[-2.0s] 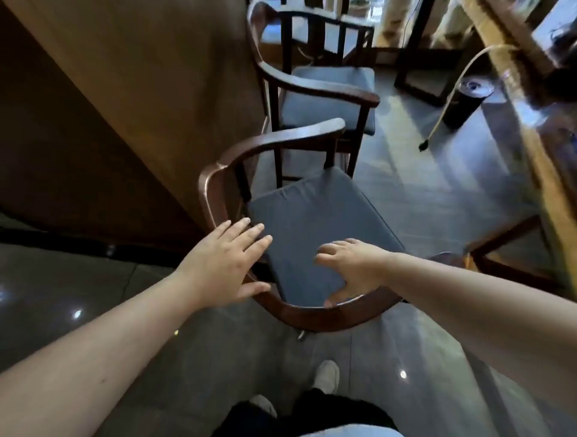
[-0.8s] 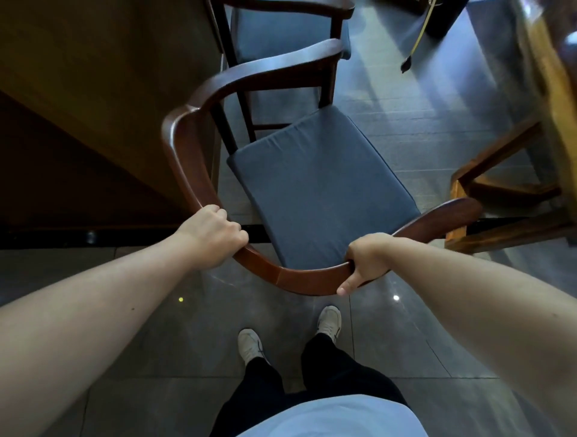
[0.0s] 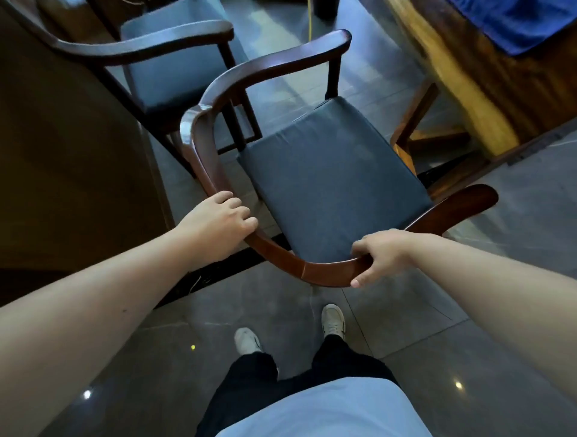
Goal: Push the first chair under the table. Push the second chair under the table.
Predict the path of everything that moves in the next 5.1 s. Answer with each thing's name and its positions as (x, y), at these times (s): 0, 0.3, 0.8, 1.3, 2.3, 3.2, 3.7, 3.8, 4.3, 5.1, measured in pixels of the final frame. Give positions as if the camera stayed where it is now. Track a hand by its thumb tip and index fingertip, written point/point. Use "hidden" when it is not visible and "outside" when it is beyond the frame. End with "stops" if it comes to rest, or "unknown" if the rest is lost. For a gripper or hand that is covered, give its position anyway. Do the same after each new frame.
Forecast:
wooden armchair with dark blue cushion: (329, 180) (291, 170) (284, 151) (295, 152) (303, 140) (318, 148) (329, 140) (333, 136) (340, 127) (265, 61)
left hand: (244, 234)/(249, 228) (209, 216)/(224, 196) (198, 193)/(218, 157) (200, 181)/(230, 158) (212, 140)/(221, 131) (229, 177)/(232, 166) (259, 164)/(260, 150) (262, 151)/(270, 140) (263, 127)/(269, 116) (129, 51)/(128, 18)
right hand: (349, 283)/(356, 257) (264, 265)/(277, 233) (228, 227)/(258, 202) (228, 227)/(248, 206) (233, 187)/(246, 185) (308, 252)/(312, 243) (328, 231)/(333, 225) (322, 222)/(329, 217) (308, 202)/(321, 197) (180, 60)/(179, 14)

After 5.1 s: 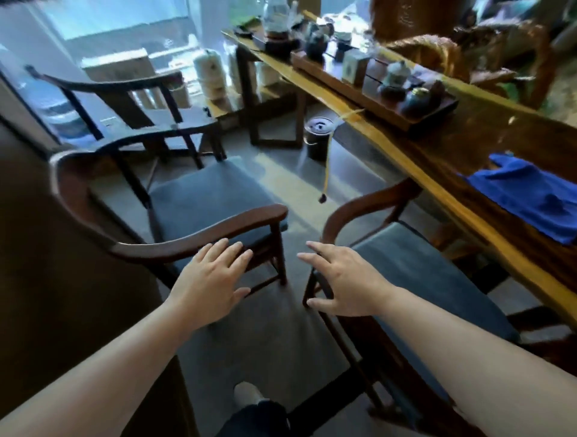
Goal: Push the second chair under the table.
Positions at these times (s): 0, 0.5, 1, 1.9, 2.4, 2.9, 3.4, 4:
wooden armchair with blue cushion: (206, 205) (206, 205) (206, 205) (242, 209) (247, 207) (244, 204) (264, 190) (291, 185)
left hand: (247, 291)/(244, 255) (167, 272)/(165, 237) (140, 262)/(143, 222) (200, 227)/(200, 224) (167, 217)/(176, 205) (136, 189)/(139, 191) (171, 172)/(170, 170) (206, 160)/(214, 155)
right hand: (307, 301)/(301, 252) (239, 260)/(220, 221) (221, 246)/(191, 219) (274, 208)/(262, 205) (270, 217)/(265, 208) (198, 235)/(209, 232) (227, 214)/(232, 213) (248, 200)/(257, 194)

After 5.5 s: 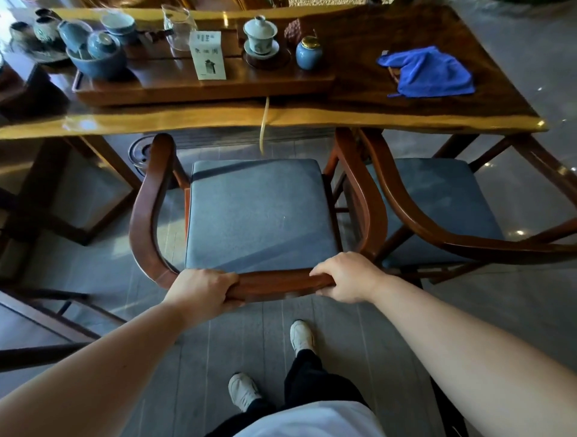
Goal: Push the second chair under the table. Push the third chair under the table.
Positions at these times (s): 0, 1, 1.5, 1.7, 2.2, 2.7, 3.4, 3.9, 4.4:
wooden armchair with blue cushion: (260, 216) (248, 218) (246, 200) stops
wooden chair with bare seat: (32, 332) (32, 332) (32, 332) (32, 332) (32, 332) outside outside outside outside
left hand: (240, 307)/(227, 290) (227, 308)/(218, 267) (125, 380)/(85, 353) (52, 430)/outside outside outside outside outside outside
right hand: (313, 291)/(308, 275) (272, 304)/(260, 257) (186, 341)/(148, 301) (129, 361)/(76, 328) outside outside outside outside outside

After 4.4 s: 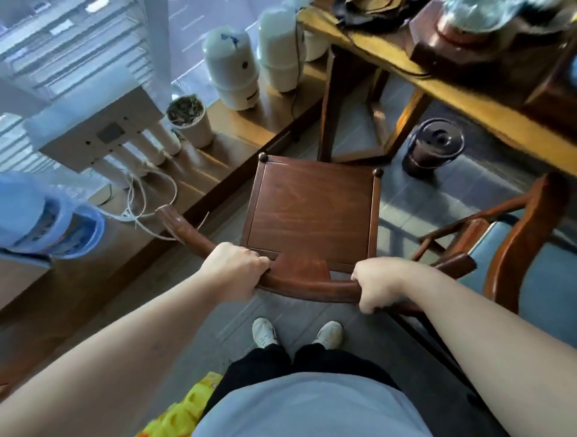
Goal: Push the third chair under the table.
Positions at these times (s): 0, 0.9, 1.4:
wooden chair with bare seat: (312, 216) (345, 197) (362, 188)
left hand: (253, 279)/(257, 273) (261, 186)/(270, 189) (293, 180)/(298, 182)
right hand: (367, 308)/(367, 302) (325, 258)/(328, 248) (360, 245)/(366, 237)

